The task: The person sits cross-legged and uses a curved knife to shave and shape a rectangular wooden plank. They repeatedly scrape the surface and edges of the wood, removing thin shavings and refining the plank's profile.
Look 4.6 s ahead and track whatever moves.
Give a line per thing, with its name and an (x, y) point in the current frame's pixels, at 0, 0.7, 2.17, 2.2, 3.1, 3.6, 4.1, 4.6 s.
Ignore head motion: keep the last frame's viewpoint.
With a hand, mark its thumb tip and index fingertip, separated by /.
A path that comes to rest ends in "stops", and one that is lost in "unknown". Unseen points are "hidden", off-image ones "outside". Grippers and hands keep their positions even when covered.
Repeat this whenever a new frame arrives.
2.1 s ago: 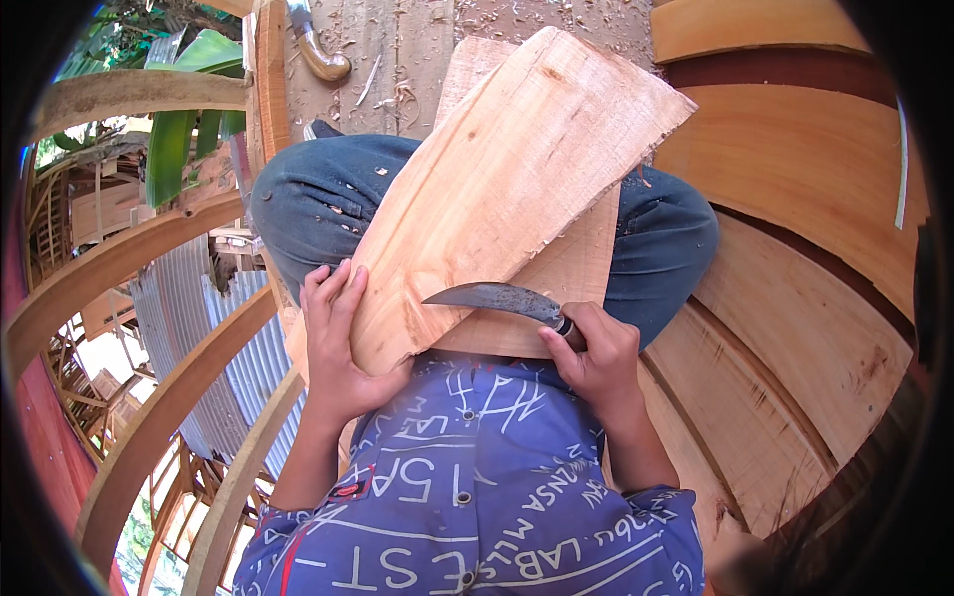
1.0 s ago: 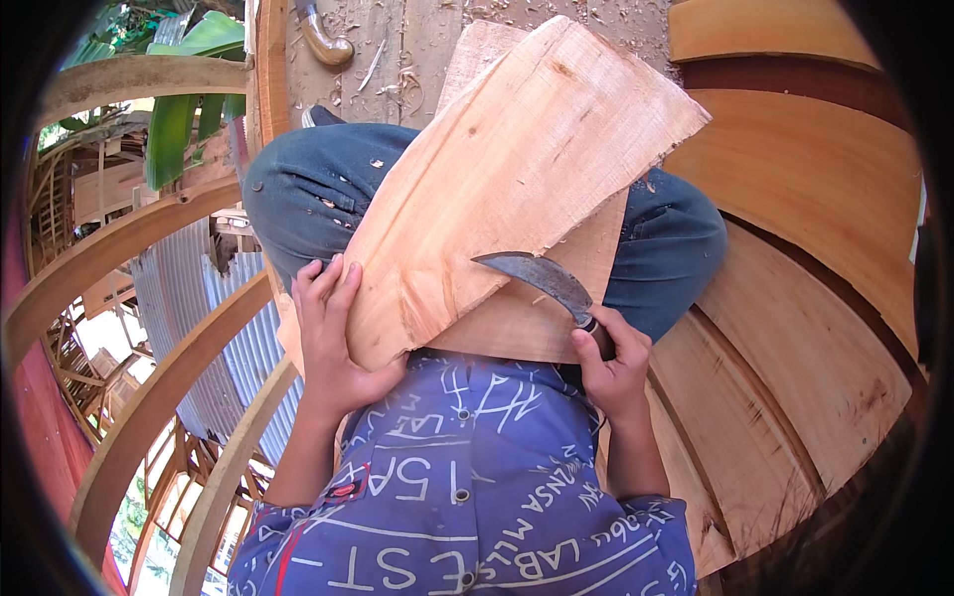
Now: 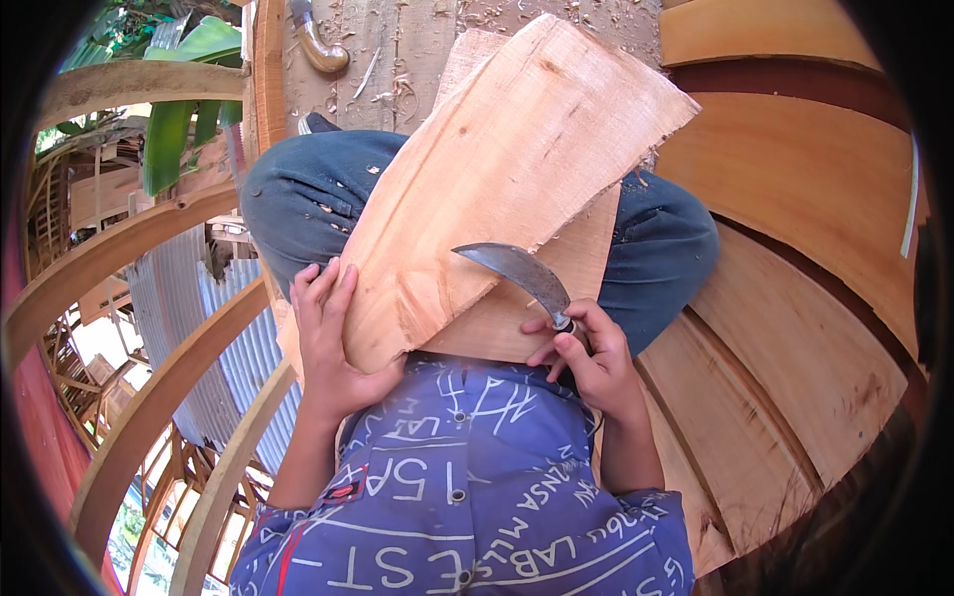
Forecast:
curved knife: (540, 285) (547, 283) (571, 281) (537, 304) (533, 295) (552, 272) (730, 218) (562, 262)
right hand: (553, 335)/(550, 320) (561, 324)/(557, 315) (595, 327)/(590, 329) (576, 334)/(573, 337) (553, 343)/(548, 329) (553, 323)/(552, 343) (663, 254)/(654, 279) (565, 296)/(564, 306)

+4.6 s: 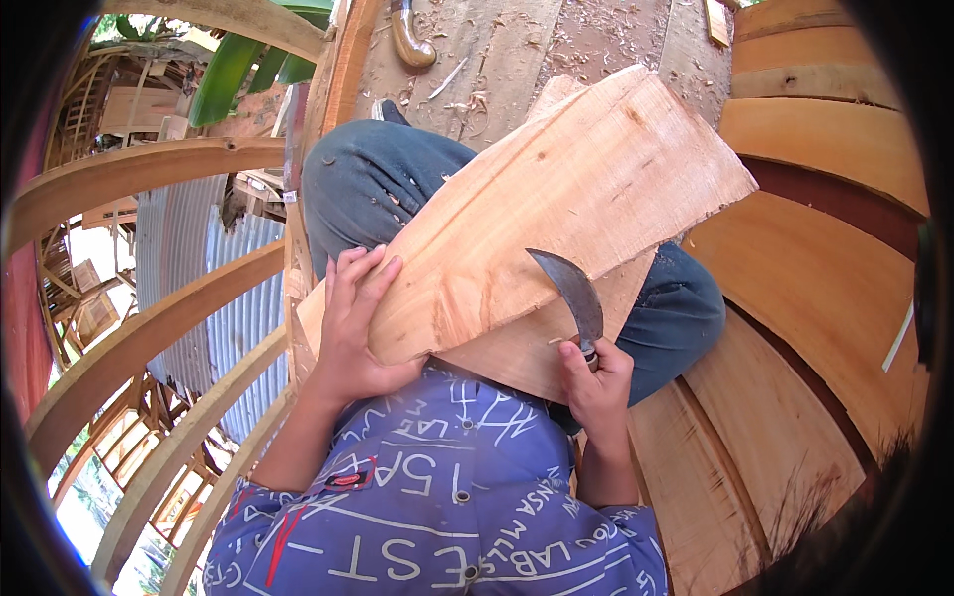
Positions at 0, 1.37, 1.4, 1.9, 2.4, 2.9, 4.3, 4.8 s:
curved knife: (581, 305) (749, 315) (710, 296) (739, 315) (565, 299) (565, 320) (574, 314) (573, 322)
long rough-edged wooden plank: (540, 226) (478, 256) (482, 255) (523, 221) (523, 214) (533, 217) stops
right hand: (577, 336)/(573, 345) (712, 333)/(692, 356) (673, 333)/(661, 358) (685, 340)/(670, 353) (555, 340)/(547, 343) (569, 357)/(568, 370) (558, 340)/(565, 343) (565, 354)/(566, 360)

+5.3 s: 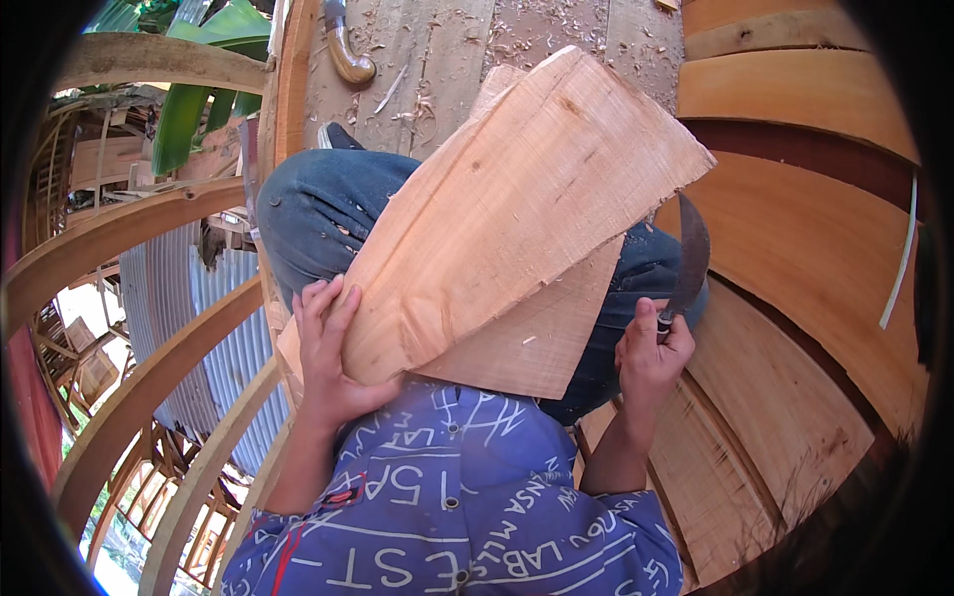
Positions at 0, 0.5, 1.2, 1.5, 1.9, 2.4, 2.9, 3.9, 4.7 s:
curved knife: (687, 283) (562, 308) (744, 306) (750, 251) (708, 196) (690, 192) stops
long rough-edged wooden plank: (499, 223) (504, 224) (488, 228) (489, 266) (475, 278) (494, 255) (511, 241) (528, 234) (533, 236)
left hand: (394, 371)/(363, 288) (395, 373)/(362, 290) (398, 373)/(363, 293) (395, 385)/(371, 313) (347, 342)/(328, 278) (431, 127)/(427, 125) (501, 59)/(509, 57) outside outside
right hand: (617, 309)/(611, 325) (568, 329)/(569, 340) (681, 311)/(670, 321) (690, 258)/(688, 259) (673, 211)/(672, 220) (660, 214)/(661, 223) (663, 220)/(662, 231) stops

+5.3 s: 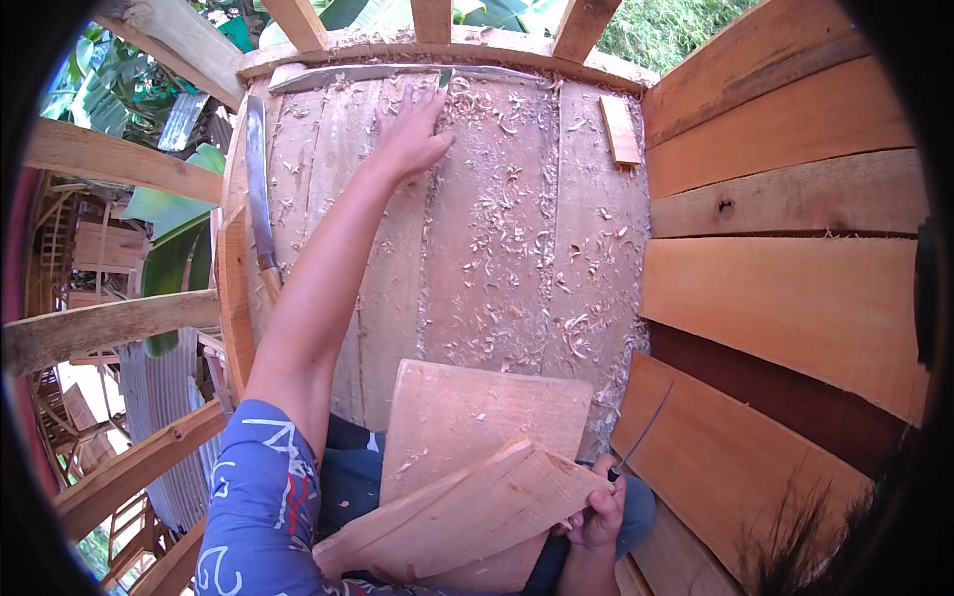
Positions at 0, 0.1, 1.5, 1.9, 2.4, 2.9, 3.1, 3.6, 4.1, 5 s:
curved knife: (630, 451) (629, 452) (624, 437) (607, 429) (617, 457) (631, 486) (626, 471) (629, 563) (673, 418) (676, 383)
long rough-edged wooden plank: (465, 514) (465, 514) (410, 509) (386, 487) (395, 501) (399, 509) (399, 495) (398, 543) (366, 506) (415, 492)
wide flat wooden board: (477, 422) (477, 422) (477, 422) (477, 422) (465, 538) (448, 581) (449, 569) (391, 558) (228, 457) (431, 333)
left hand: (449, 136)/(438, 91) (449, 135)/(433, 92) (342, 547)/(313, 467) (395, 390)/(372, 378) (417, 420)/(403, 351) (396, 482)/(409, 412) (402, 465)/(417, 403) (379, 529)/(384, 458) (296, 418)/(308, 344) (339, 362)/(332, 315)
right hand: (596, 490)/(601, 488) (596, 491)/(600, 488) (581, 452)/(584, 444) (559, 443)/(568, 439) (562, 481)/(581, 473) (574, 502)/(587, 494) (578, 488)/(592, 479) (566, 566)/(583, 556) (577, 494)/(608, 472) (593, 442)/(627, 427)

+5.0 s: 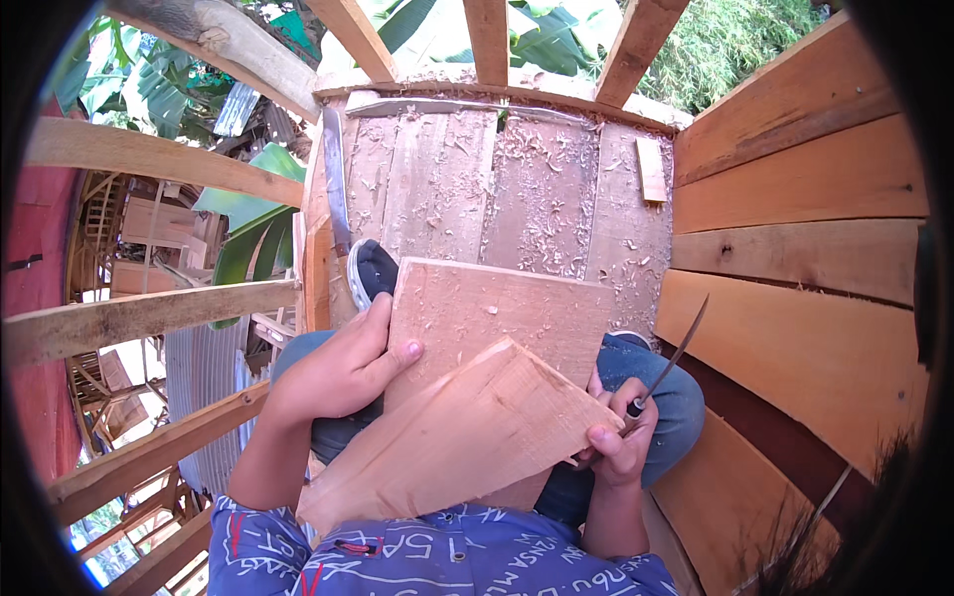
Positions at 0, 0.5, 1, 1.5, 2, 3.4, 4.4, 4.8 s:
curved knife: (657, 380) (678, 345) (676, 340) (722, 312) (701, 259) (548, 384) (556, 348) (523, 384)
long rough-edged wooden plank: (459, 440) (474, 397) (467, 390) (468, 374) (446, 387) (495, 395) (480, 403) (478, 405)
wide flat wooden board: (489, 325) (506, 275) (479, 334) stops
left hand: (420, 340)/(412, 308) (443, 288)/(425, 271) (412, 312)/(395, 261) (389, 452)/(358, 388) (363, 475)/(370, 432) (444, 488)/(487, 387) (425, 488)/(470, 396) (425, 482)/(470, 394)
right hand: (590, 415)/(619, 410) (623, 372)/(640, 372) (622, 357)/(635, 359) (680, 326)/(686, 330) (669, 269)/(663, 274) (540, 414)/(567, 418) (545, 369)/(576, 382) (503, 399)/(554, 405)

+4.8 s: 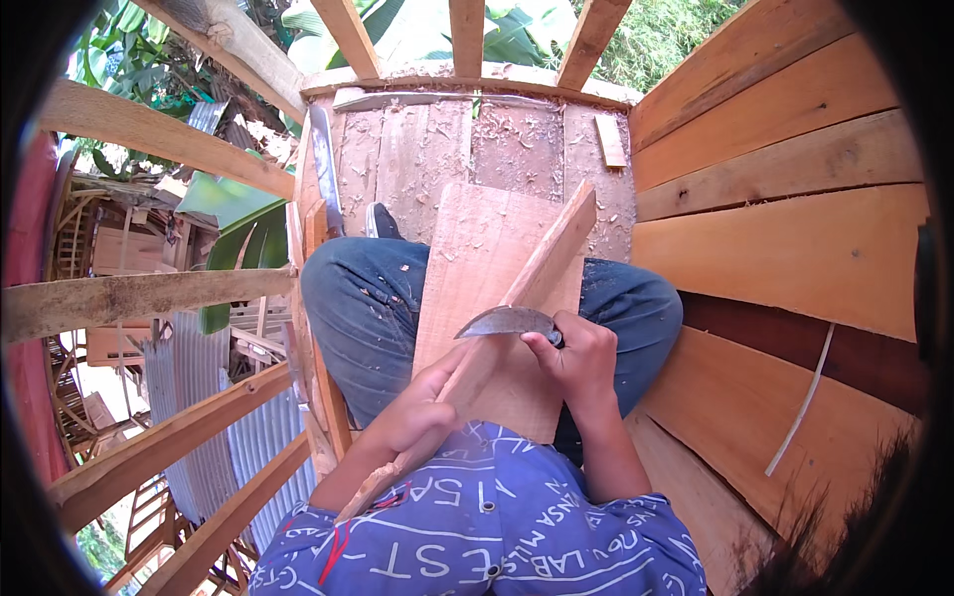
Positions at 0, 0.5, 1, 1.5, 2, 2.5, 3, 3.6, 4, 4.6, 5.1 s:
curved knife: (528, 322) (582, 293) (563, 315) (563, 304) (611, 265) (638, 262) (654, 257) (632, 257) (586, 272) (556, 311) (589, 282)
long rough-edged wooden plank: (492, 343) (493, 362) (478, 338) (489, 340) (507, 340) (526, 329) (512, 348) (516, 349) (514, 348) (512, 347) (483, 340)
left hand: (453, 421)/(481, 338) (475, 417)/(504, 336) (467, 396)/(481, 316) (477, 400)/(486, 346) (477, 420)/(492, 364) (473, 426)/(492, 364) (491, 409)/(498, 359) (494, 411)/(501, 359) unknown
right hand: (513, 334)/(557, 341) (582, 306)/(592, 320) (560, 330)/(580, 344) (564, 314)/(599, 331) (607, 288)/(626, 313) (625, 280)/(642, 310) (647, 272)/(655, 306) (636, 290)/(624, 295) (598, 305)/(590, 316) (579, 341)/(578, 341) (589, 331)/(591, 310)

